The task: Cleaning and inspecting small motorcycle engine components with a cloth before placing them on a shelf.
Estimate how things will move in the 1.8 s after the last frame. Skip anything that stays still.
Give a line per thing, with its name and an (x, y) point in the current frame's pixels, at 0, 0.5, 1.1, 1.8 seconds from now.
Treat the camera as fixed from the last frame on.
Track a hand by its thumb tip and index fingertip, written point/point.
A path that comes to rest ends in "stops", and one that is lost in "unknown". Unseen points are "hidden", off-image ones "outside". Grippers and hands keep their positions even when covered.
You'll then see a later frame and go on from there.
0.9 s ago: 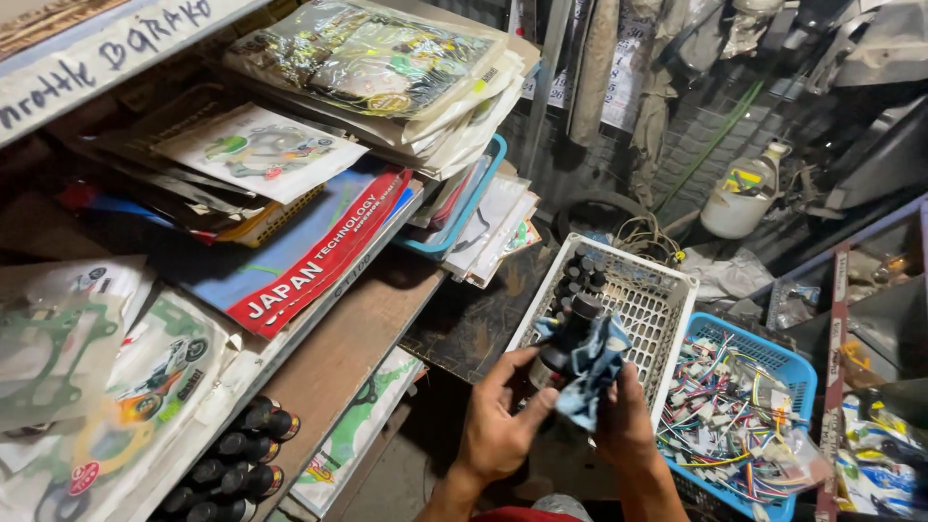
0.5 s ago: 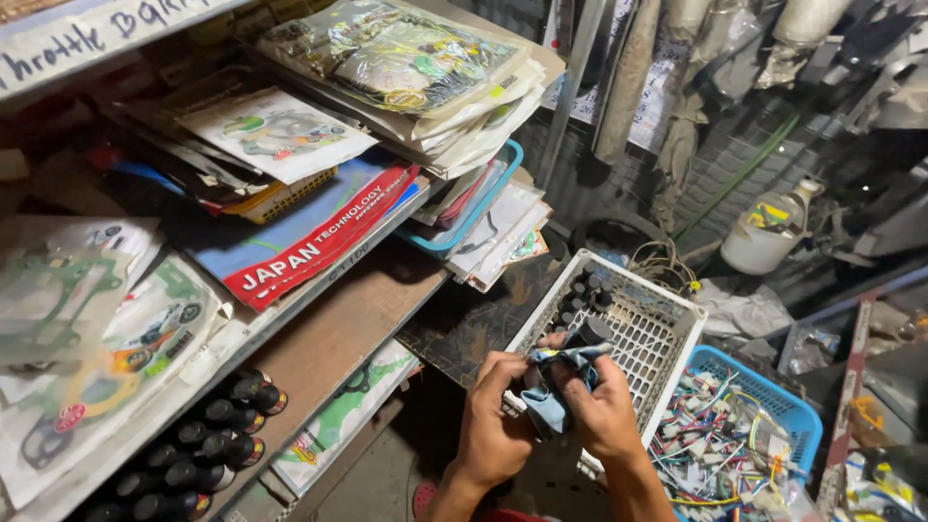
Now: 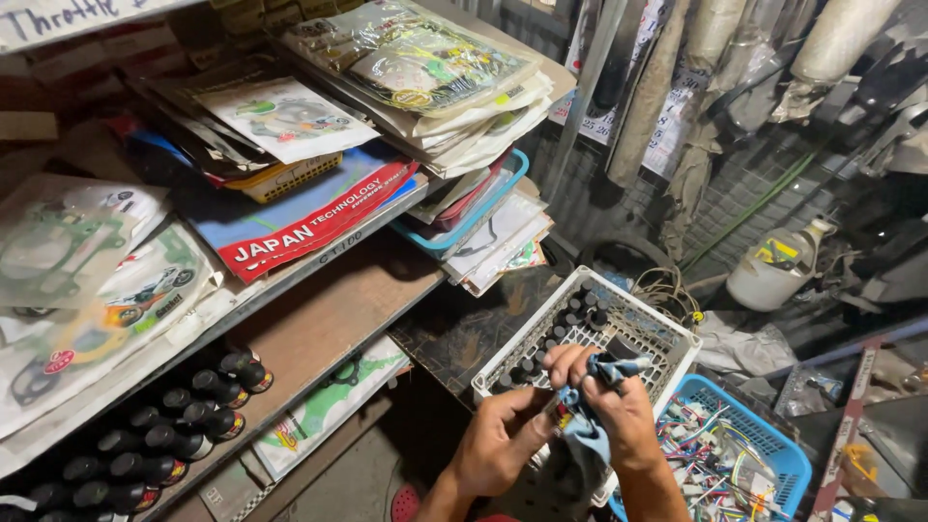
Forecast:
small black bottle with cap: (571, 397) (524, 410) (500, 375) (519, 388)
blue cleaning cloth: (590, 416) (562, 414) (533, 410) (554, 417)
left hand: (551, 421)/(563, 430) (551, 440)/(530, 389) (525, 404)/(508, 354) (547, 407)/(531, 358)
right hand: (585, 384)/(577, 389) (574, 364)/(558, 369) (552, 374)/(515, 376) (553, 367)/(532, 388)

